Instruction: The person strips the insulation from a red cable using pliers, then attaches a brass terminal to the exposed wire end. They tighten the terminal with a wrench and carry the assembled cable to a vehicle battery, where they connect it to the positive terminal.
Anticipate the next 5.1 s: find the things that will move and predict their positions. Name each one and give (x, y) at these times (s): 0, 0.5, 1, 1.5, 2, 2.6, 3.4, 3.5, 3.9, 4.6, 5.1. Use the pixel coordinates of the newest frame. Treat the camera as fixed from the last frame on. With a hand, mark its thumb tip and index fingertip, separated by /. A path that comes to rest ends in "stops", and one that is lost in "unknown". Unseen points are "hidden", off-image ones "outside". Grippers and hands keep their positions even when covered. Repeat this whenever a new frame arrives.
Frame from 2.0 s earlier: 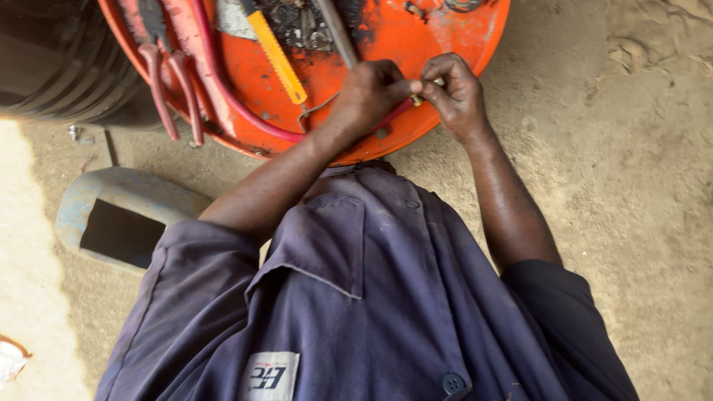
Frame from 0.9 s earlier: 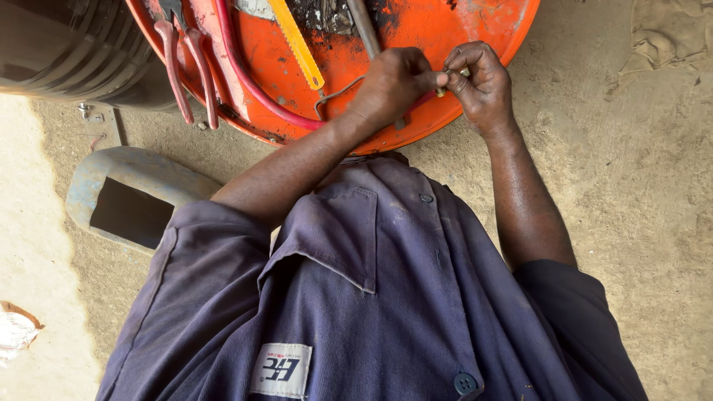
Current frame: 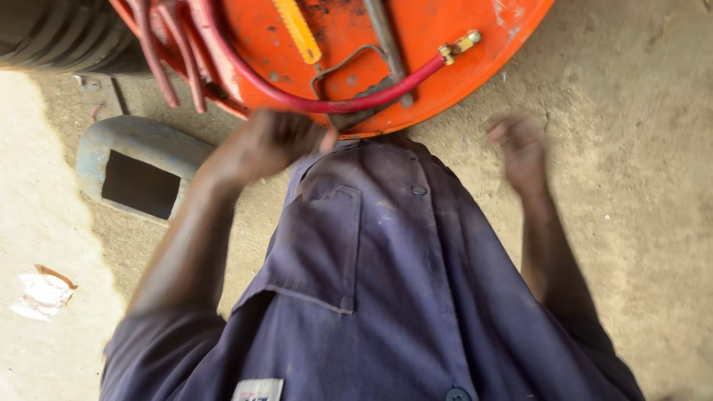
red-handled pliers: (167, 39) (167, 39) (167, 39) (167, 39) (167, 39) (167, 39) (167, 39) (167, 39) (167, 39) (167, 39) (132, 6)
left hand: (329, 142)/(325, 141) (341, 152)/(333, 144) (281, 163)/(276, 164) (247, 120)/(248, 101) (226, 100)/(226, 76) (228, 104)/(221, 75) (222, 81)/(220, 49) (210, 82)/(210, 46) (224, 75)/(219, 46) outside outside
right hand: (508, 117)/(500, 113) (446, 173)/(442, 168) (462, 169)/(456, 169) (458, 227)/(451, 217) (432, 198)/(415, 199) (434, 197)/(420, 189) (446, 216)/(439, 211) (448, 214)/(440, 209) (451, 209)/(441, 199) (494, 127)/(495, 109) (459, 71)/(494, 16)

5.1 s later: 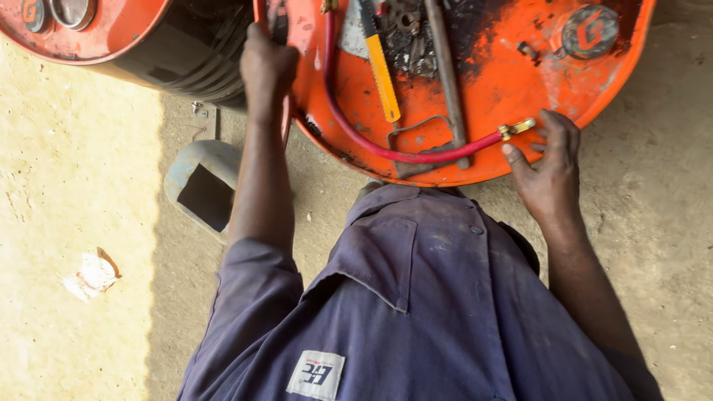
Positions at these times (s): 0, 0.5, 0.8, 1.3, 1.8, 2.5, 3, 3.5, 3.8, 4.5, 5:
red cable with brass terminals: (370, 146) (360, 147) (361, 176) (302, 259) (258, 394) outside (58, 308) outside outside outside outside
red-handled pliers: (278, 61) (327, 113) (335, 153) (256, 305) outside outside outside outside outside outside outside
left hand: (285, 49)/(270, 22) (326, 102)/(311, 95) (336, 125)/(319, 112) (251, 258)/(211, 244) outside outside outside outside outside outside outside
right hand: (506, 149)/(541, 111) (513, 134)/(521, 112) (524, 136)/(520, 110) (449, 164)/(432, 119) (270, 320)/(248, 283) (69, 338)/(67, 337) outside outside outside outside outside

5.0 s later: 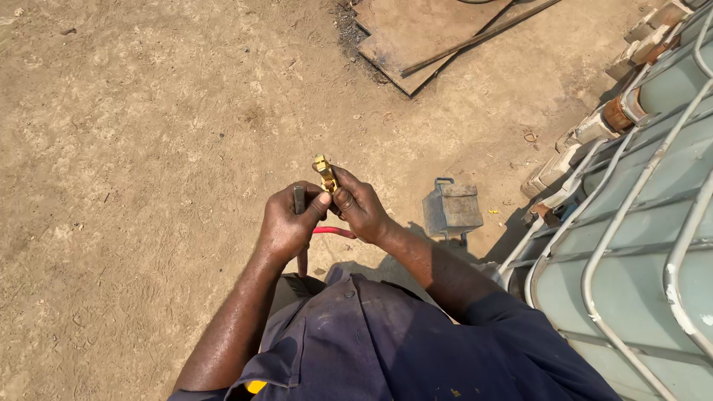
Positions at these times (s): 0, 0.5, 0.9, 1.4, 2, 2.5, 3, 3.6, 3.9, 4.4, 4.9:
red cable with brass terminals: (340, 232) (291, 22) outside outside outside outside outside outside outside outside outside
red-handled pliers: (301, 226) (260, 4) outside outside outside outside outside outside outside outside outside
left hand: (328, 195)/(324, 197) outside outside outside outside outside outside outside outside outside outside
right hand: (338, 192)/(320, 165) outside outside outside outside outside outside outside outside outside outside

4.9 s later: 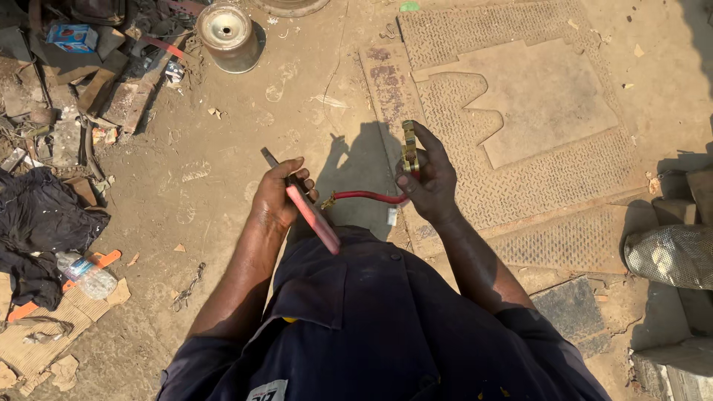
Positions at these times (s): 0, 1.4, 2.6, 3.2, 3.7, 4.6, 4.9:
red cable with brass terminals: (384, 198) outside outside outside outside outside outside
red-handled pliers: (299, 198) outside outside hidden hidden outside outside
left hand: (299, 154)/(301, 155) outside outside outside outside outside outside
right hand: (397, 176)/(416, 127) outside outside outside outside outside outside

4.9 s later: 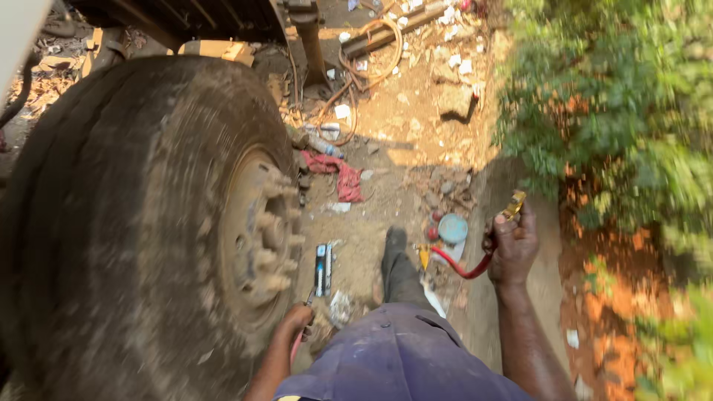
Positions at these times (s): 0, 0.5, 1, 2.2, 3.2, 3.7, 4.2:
red cable with brass terminals: (468, 274) (449, 89) outside outside outside outside outside
red-handled pliers: (301, 329) (307, 252) (318, 123) hidden outside outside hidden
left hand: (318, 309)/(319, 310) (325, 215)/(324, 221) (334, 72)/(332, 75) unknown
right hand: (499, 216)/(518, 193) (451, 46)/(460, 33) outside outside outside outside outside

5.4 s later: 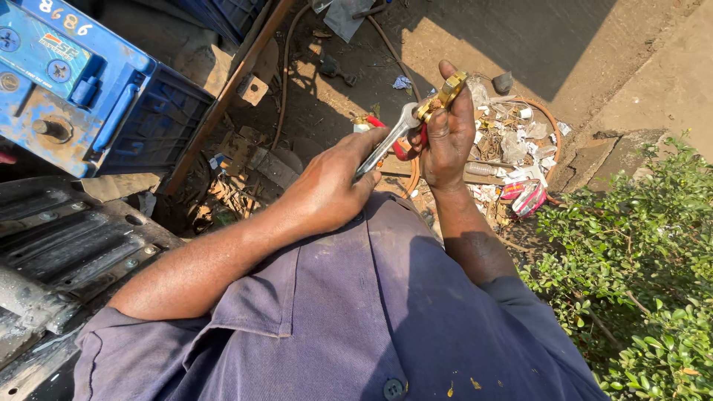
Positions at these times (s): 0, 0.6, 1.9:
red cable with brass terminals: (403, 151) (388, 131) (403, 148)
silver open-end wrench: (384, 143) (362, 161) (374, 120)
left hand: (381, 173)/(389, 122) (380, 141)/(387, 113) (394, 118)/(394, 101)
right hand: (441, 115)/(446, 70) (414, 121)/(416, 68) (422, 115)/(409, 55)

